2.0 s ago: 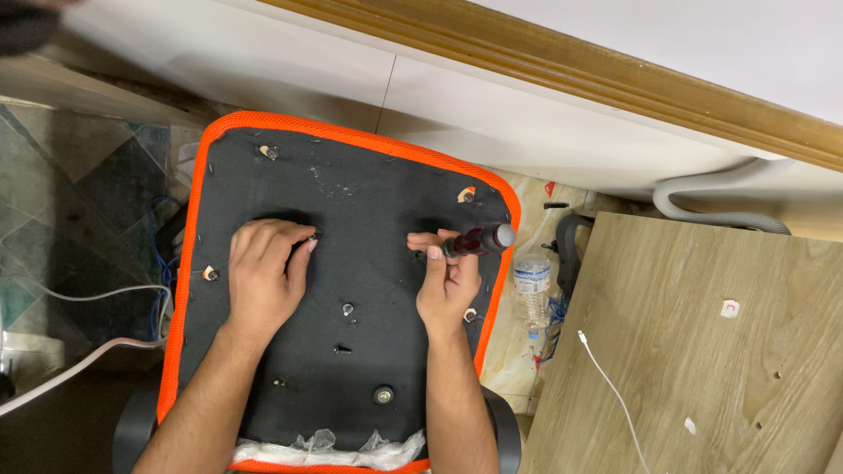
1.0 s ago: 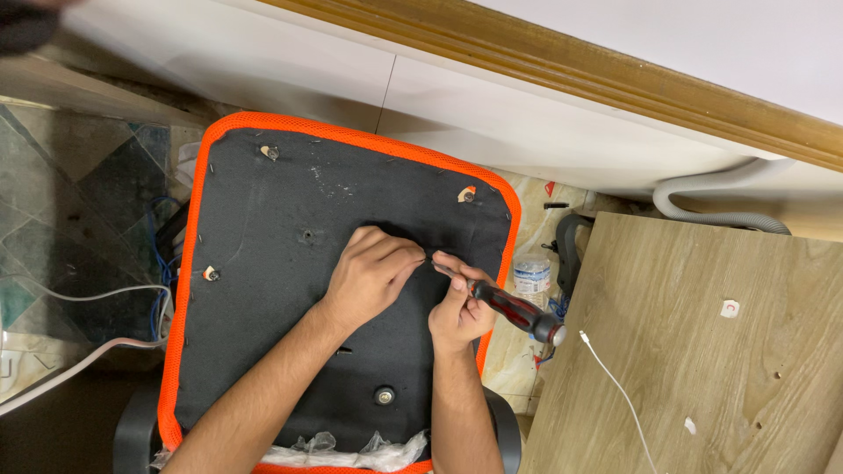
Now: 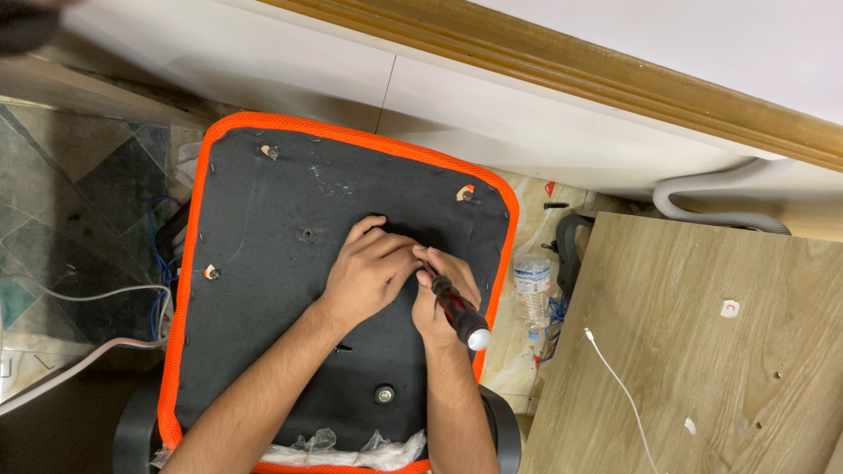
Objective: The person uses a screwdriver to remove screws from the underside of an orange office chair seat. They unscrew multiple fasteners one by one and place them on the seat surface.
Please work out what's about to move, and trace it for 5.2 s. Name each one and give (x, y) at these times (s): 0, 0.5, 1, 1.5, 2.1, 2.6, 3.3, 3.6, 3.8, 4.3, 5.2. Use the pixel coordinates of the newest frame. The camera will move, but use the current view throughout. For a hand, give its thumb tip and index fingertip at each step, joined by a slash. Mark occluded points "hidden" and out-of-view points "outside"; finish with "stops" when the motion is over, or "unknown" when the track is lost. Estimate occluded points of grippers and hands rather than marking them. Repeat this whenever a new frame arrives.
red and black screwdriver: (454, 305) (447, 294) (454, 289) (455, 289) (460, 285) (447, 293) (450, 293) (444, 292) (450, 301) (462, 286) (444, 296)
right hand: (421, 265)/(427, 250) (417, 262)/(420, 252) (419, 258)/(421, 250) (412, 256)/(427, 257) (417, 256)/(431, 257) (414, 261)/(423, 255) (414, 259)/(422, 256) (408, 256)/(423, 256) (416, 268)/(417, 258) (424, 260)/(426, 253) (409, 258)/(428, 267)

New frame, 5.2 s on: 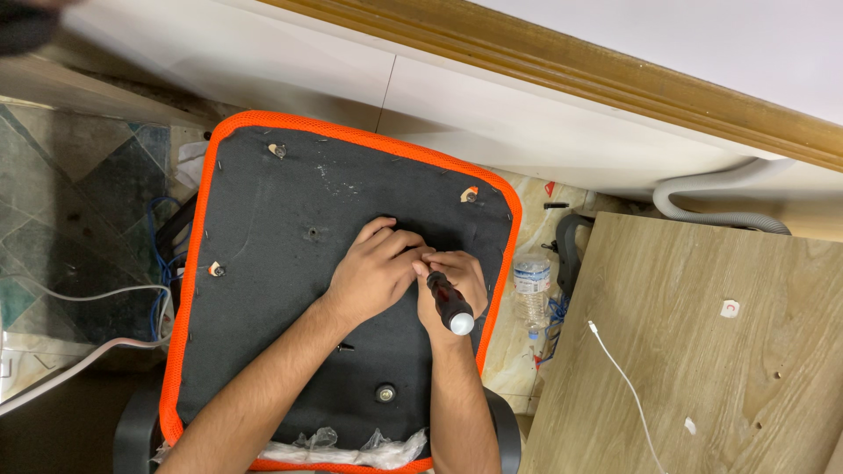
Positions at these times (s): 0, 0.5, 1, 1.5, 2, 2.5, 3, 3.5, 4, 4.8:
red and black screwdriver: (447, 296) (446, 283) (456, 291) (447, 284) (441, 278) (440, 282) (443, 285) (441, 291) (434, 295) (448, 311)
right hand: (411, 258)/(430, 267) (418, 260)/(426, 253) (410, 258)/(433, 262) (410, 259)/(427, 262) (414, 257)/(422, 252) (411, 257)/(422, 254) (412, 257)/(424, 254) (415, 277)/(433, 258) (411, 297)/(459, 271) (437, 345)/(443, 289)

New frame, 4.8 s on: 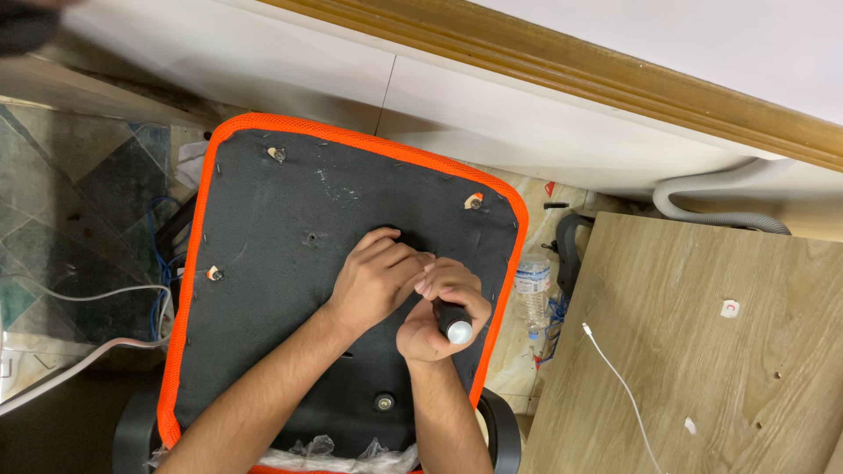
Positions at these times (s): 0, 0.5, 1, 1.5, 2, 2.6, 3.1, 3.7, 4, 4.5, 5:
red and black screwdriver: (449, 312) (435, 308) (437, 288) (442, 298) (452, 289) (451, 283) (474, 287) (454, 285) (451, 283) (458, 291) (445, 277)
left hand: (425, 269)/(428, 265) (420, 280)/(416, 279) (420, 270)/(423, 265) (423, 268)/(424, 260) (423, 271)/(424, 270) (422, 264)/(427, 256) stops
right hand: (438, 346)/(444, 290) (405, 304)/(416, 269) (420, 281)/(427, 258) (413, 286)/(445, 271) (424, 283)/(439, 254) (431, 284)/(443, 255) (447, 287)/(458, 254) (430, 273)/(456, 260) (428, 280)/(441, 255) (429, 282)/(450, 259) (426, 277)/(450, 248)

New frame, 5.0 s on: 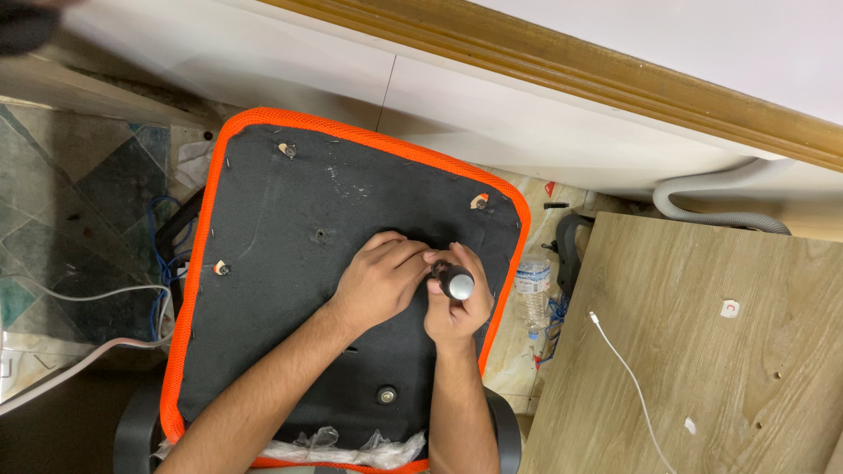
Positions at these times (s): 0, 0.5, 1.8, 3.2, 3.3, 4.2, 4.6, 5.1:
red and black screwdriver: (449, 276) (472, 294) (462, 290) (462, 299) (455, 299) (467, 289) (464, 292) (459, 296)
left hand: (426, 263)/(431, 256) (431, 274)/(434, 260) (425, 268)/(441, 255) (346, 269)/(346, 259) (349, 275)/(349, 250) (434, 268)/(436, 262) stops
right hand: (430, 276)/(454, 247) (428, 271)/(448, 258) (430, 281)/(455, 260) (431, 285)/(452, 259) (426, 284)/(448, 262) (431, 284)/(450, 249) (431, 280)/(447, 254) (434, 299)/(445, 259)

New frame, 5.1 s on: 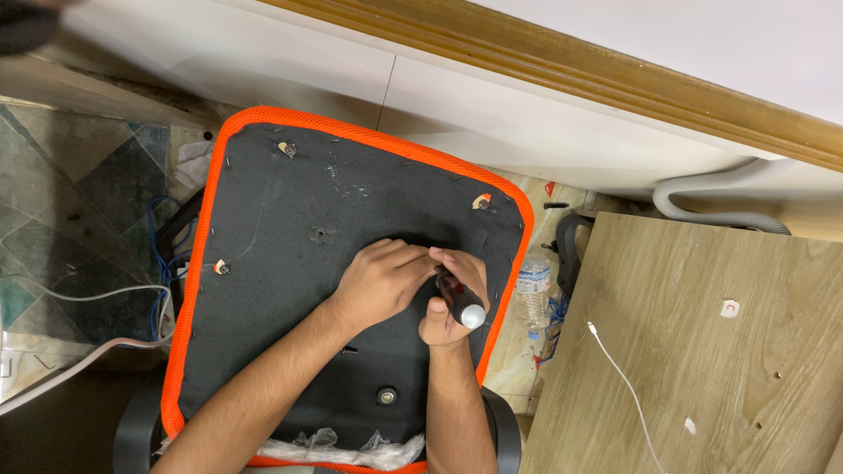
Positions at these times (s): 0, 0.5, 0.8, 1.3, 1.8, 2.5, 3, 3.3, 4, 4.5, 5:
red and black screwdriver: (457, 296) (452, 286) (454, 295) (458, 290) (466, 307) (464, 306) (453, 307) (440, 294) (456, 288) (465, 287) (469, 295)
left hand: (430, 270)/(433, 263) (426, 270)/(433, 261) (426, 269)/(434, 260) (427, 268)/(429, 264) (433, 270)/(437, 260) (430, 268)/(425, 269) (424, 273)/(422, 277) (430, 268)/(417, 271) (432, 269)/(428, 265) stops
right hand: (432, 299)/(444, 259) (430, 277)/(444, 256) (428, 284)/(451, 262) (431, 275)/(441, 257) (443, 335)/(477, 288) (432, 288)/(455, 269) (418, 289)/(426, 272) (415, 282)/(444, 261) (432, 283)/(458, 267) (447, 304)/(462, 265) (433, 274)/(454, 259)

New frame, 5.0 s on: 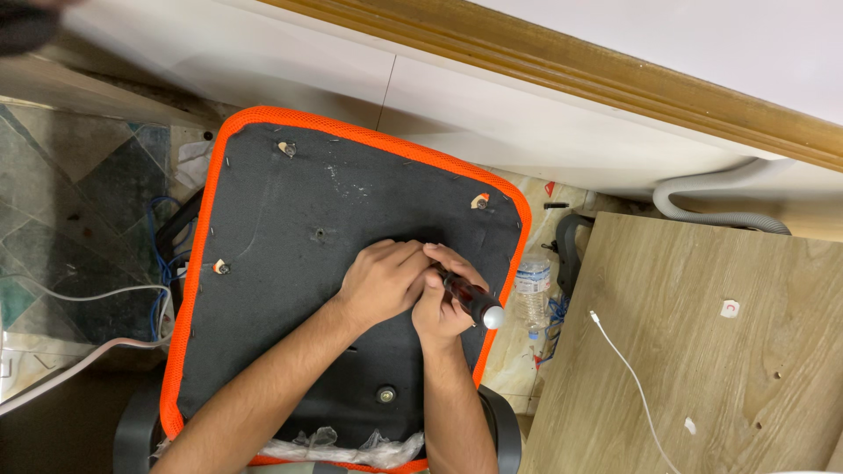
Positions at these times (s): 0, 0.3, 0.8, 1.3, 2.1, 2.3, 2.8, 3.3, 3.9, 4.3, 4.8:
red and black screwdriver: (469, 295) (462, 277) (455, 287) (447, 348) (490, 347) (501, 295) (483, 243) stops
left hand: (429, 266)/(427, 261) (428, 264)/(428, 258) (420, 267)/(429, 247) (427, 263)/(427, 245) (422, 270)/(432, 256) (431, 263)/(425, 254) (423, 269)/(431, 248) (425, 269)/(431, 248) (430, 277)/(438, 249) (424, 268)/(439, 244) (418, 269)/(431, 248)
right hand: (433, 273)/(454, 259) (424, 261)/(448, 240) (423, 258)/(423, 248) (429, 261)/(429, 242) (474, 280)/(478, 254) (467, 266)/(471, 251) (449, 254)/(462, 242) stops

